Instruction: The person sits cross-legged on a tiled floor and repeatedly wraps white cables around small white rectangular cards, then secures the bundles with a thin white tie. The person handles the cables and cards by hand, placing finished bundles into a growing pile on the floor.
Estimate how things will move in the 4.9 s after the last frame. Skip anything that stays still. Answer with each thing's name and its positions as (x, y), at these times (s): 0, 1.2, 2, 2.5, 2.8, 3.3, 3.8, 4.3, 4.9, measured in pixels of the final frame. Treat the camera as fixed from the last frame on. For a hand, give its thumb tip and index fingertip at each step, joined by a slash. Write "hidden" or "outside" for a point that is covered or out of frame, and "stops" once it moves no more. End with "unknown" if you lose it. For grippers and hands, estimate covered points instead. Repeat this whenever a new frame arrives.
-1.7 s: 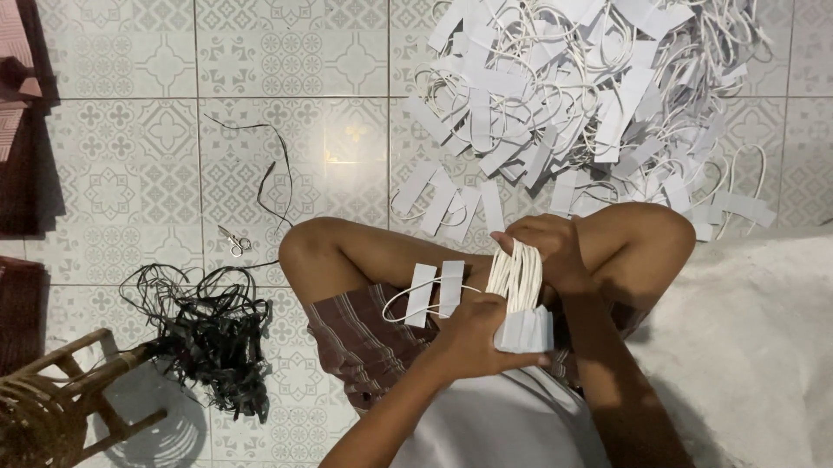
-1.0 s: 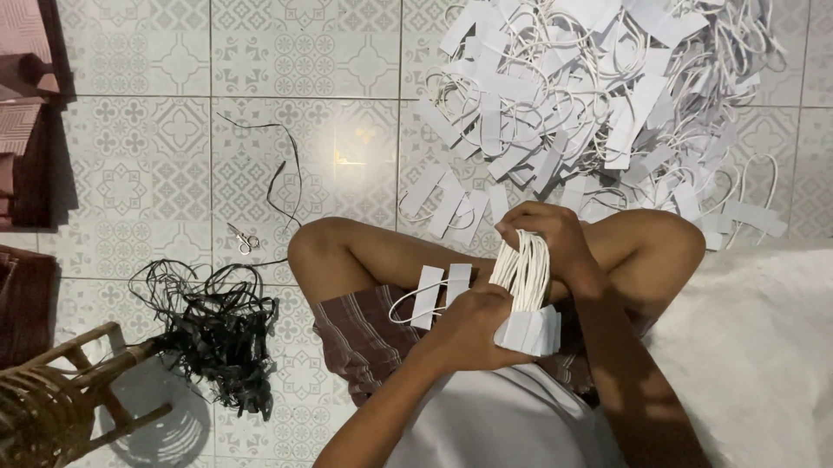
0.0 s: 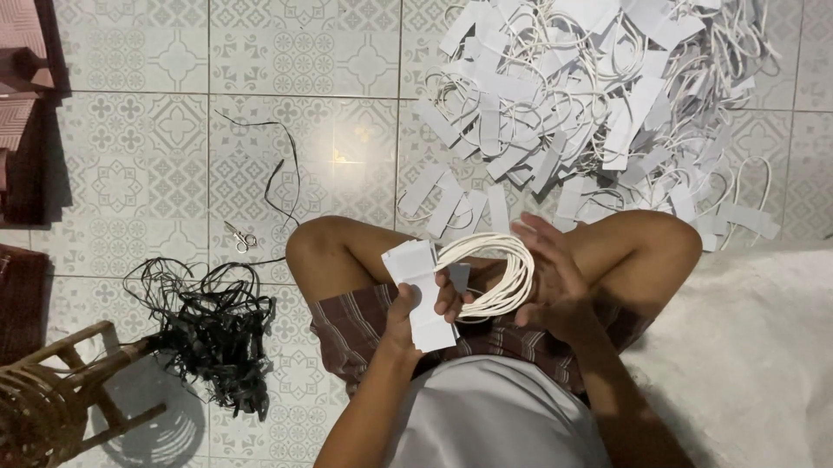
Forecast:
bundle of white cord loops with cards: (456, 283) (440, 279) (438, 283) (440, 293) (455, 304) (454, 297) (346, 251) (355, 254) (426, 255)
white card with cord loop: (458, 277) (458, 277) (458, 277) (458, 277) (458, 277) (458, 277) (458, 277) (454, 285) (517, 214)
left hand: (397, 282)/(441, 282) (405, 265)/(430, 275) (398, 272)/(427, 284) (374, 320)/(422, 303) (396, 333)/(439, 315) (404, 321)/(439, 304) (306, 248)/(335, 242) (323, 245)/(348, 243) (468, 277)/(445, 254)
right hand: (512, 323)/(522, 240) (490, 292)/(488, 276) (497, 289)/(493, 280) (503, 298)/(492, 234) (531, 264)/(493, 239) (508, 277)/(496, 239) (476, 294)/(478, 283) (454, 287)/(460, 268) (506, 257)/(506, 246)

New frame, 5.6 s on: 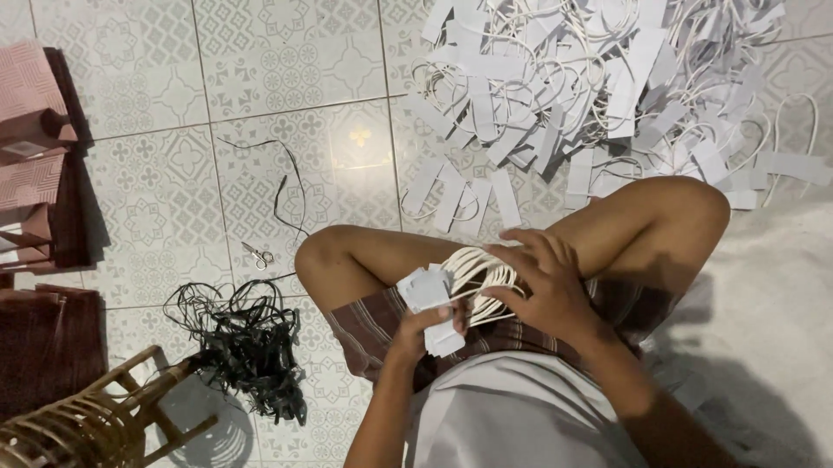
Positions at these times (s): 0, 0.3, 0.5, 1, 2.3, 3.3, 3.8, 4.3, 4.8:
bundle of white cord loops with cards: (453, 296) (469, 311) (466, 310) (469, 305) (455, 277) (435, 285) (443, 283) (460, 267) (445, 292)
left hand: (452, 311)/(460, 302) (464, 328)/(474, 320) (444, 317)/(467, 317) (438, 305)/(465, 308) (468, 233)/(465, 233) (437, 225)/(435, 234) (444, 223)/(431, 250) (455, 237)/(455, 231) (450, 230)/(434, 250)
right hand: (483, 284)/(486, 245) (484, 304)/(468, 268) (486, 294)/(477, 271) (495, 285)/(480, 254) (447, 304)/(460, 298) (425, 305)/(459, 328) (433, 303)/(455, 333) (458, 274)/(475, 301) (435, 298)/(459, 328)

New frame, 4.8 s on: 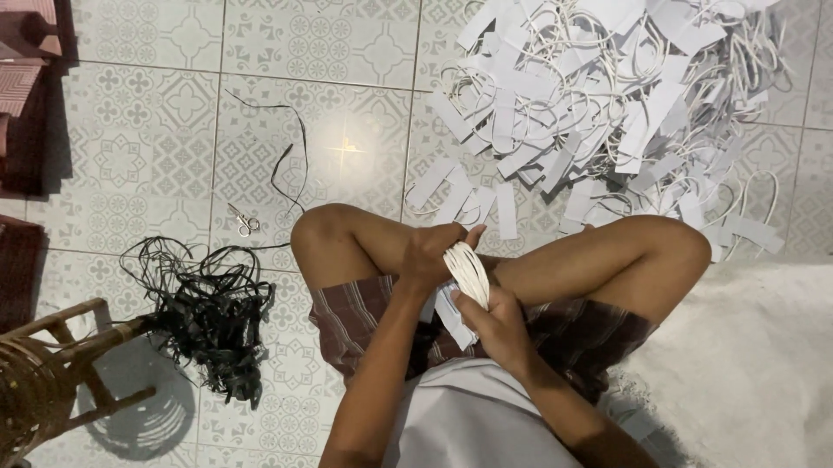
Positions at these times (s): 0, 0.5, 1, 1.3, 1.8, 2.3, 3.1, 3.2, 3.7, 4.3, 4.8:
bundle of white cord loops with cards: (463, 289) (473, 290) (488, 302) (494, 293) (354, 247) (369, 249) (471, 278) (476, 279) (506, 307) (527, 323) (521, 322)
white card with cord loop: (428, 306) (428, 306) (428, 306) (428, 306) (428, 306) (502, 273) (544, 267) (544, 275) hidden hidden hidden
left hand: (479, 229)/(459, 246) (486, 231)/(466, 248) (483, 310)/(461, 325) (502, 302)/(481, 322) (324, 243)/(354, 249) (359, 263)/(373, 261) (496, 307)/(492, 318) (507, 307)/(505, 318) (524, 351)/(543, 345) (547, 356)/(559, 377) (533, 366)/(529, 389)
right hand: (453, 292)/(472, 326) (467, 299)/(478, 325) (489, 305)/(512, 306) (494, 297)/(473, 273) (484, 293)/(501, 282) (502, 283)/(500, 272) (494, 320)/(495, 277) (493, 329)/(495, 277) (497, 314)/(491, 269) (503, 332)/(499, 301) (506, 310)/(501, 302)

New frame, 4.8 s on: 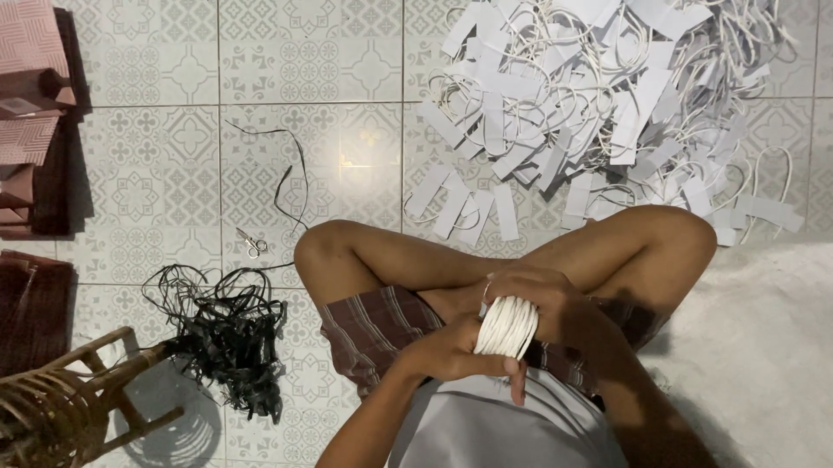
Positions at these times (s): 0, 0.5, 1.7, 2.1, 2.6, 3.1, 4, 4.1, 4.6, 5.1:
bundle of white cord loops with cards: (506, 325) (514, 321) (516, 319) (524, 316) (522, 309) (530, 319) (528, 289) (530, 285) (532, 267) (520, 254)
left hand: (520, 369)/(519, 391) (502, 346)/(529, 383) (519, 337)/(504, 379) (504, 349)/(496, 357) (515, 351)/(493, 358) (540, 396)/(493, 368) (529, 355)/(494, 343) (531, 352)/(497, 344) (532, 324)/(505, 324) (522, 303)/(507, 308)
right hand: (491, 314)/(486, 306) (494, 320)/(499, 295) (514, 312)/(503, 299) (533, 294)/(527, 290) (527, 286)/(526, 277) (530, 293)/(537, 280) (541, 253)/(540, 242) (544, 247)/(544, 234) (545, 224)/(550, 205) (518, 216)/(531, 195)

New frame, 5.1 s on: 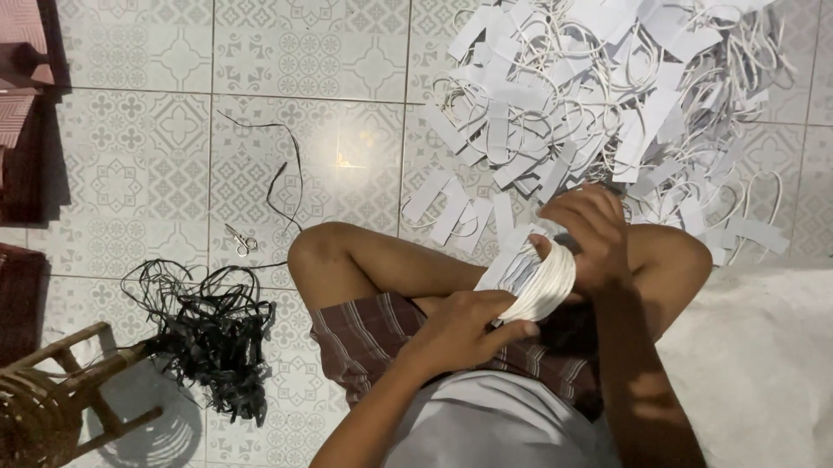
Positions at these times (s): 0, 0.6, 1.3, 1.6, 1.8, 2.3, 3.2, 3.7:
bundle of white cord loops with cards: (528, 276) (513, 277) (521, 281) (515, 277) (516, 273) (490, 295) (482, 263) (495, 275)
left hand: (530, 327)/(513, 331) (521, 322)/(501, 333) (515, 323)/(490, 342) (510, 319)/(489, 341) (510, 312)/(493, 332) (485, 281)/(482, 291) (515, 312)/(492, 311) (512, 321)/(492, 316)
right hand: (529, 237)/(542, 215) (504, 255)/(519, 243) (531, 241)/(538, 226) (522, 234)/(530, 220) (517, 244)/(530, 219) (504, 278)/(502, 269) (517, 265)/(523, 254) (537, 282)/(523, 295)

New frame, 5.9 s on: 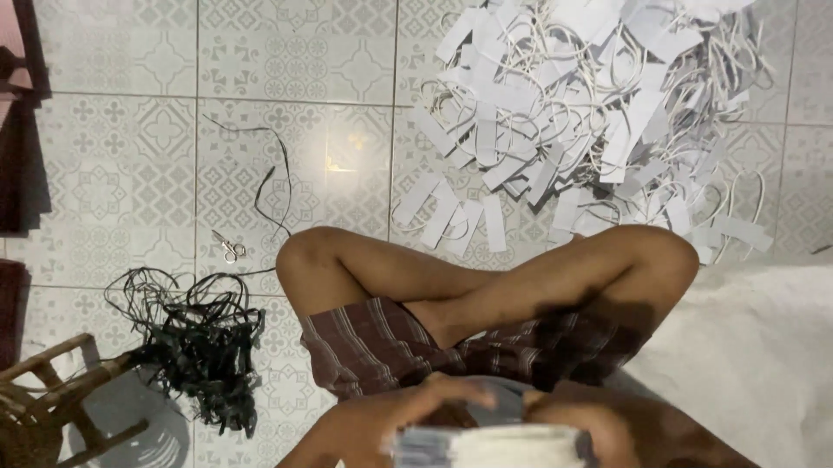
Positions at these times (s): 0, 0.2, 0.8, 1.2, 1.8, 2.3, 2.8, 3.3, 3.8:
bundle of white cord loops with cards: (492, 446) (453, 367) (464, 301) (479, 304) (491, 328) (469, 324) (319, 265) (313, 261) (356, 262)
white card with cord loop: (462, 226) (462, 226) (462, 226) (462, 226) (462, 226) (462, 226) (462, 226) (438, 204) (497, 234)
left hand: outside/(476, 397) (423, 423)/(466, 409) (492, 367)/(482, 281) (498, 353)/(463, 253) (514, 391)/(479, 277) (490, 366)/(463, 271) (298, 273)/(309, 266) (292, 269)/(306, 264) (345, 268)/(355, 257)
right hand: (535, 463)/(519, 448) (503, 367)/(491, 376) (509, 304)/(518, 243) (462, 357)/(480, 250) (471, 339)/(459, 307) (460, 327)/(450, 277) (459, 244)/(458, 228) (437, 234)/(426, 217) (524, 208)/(495, 204)

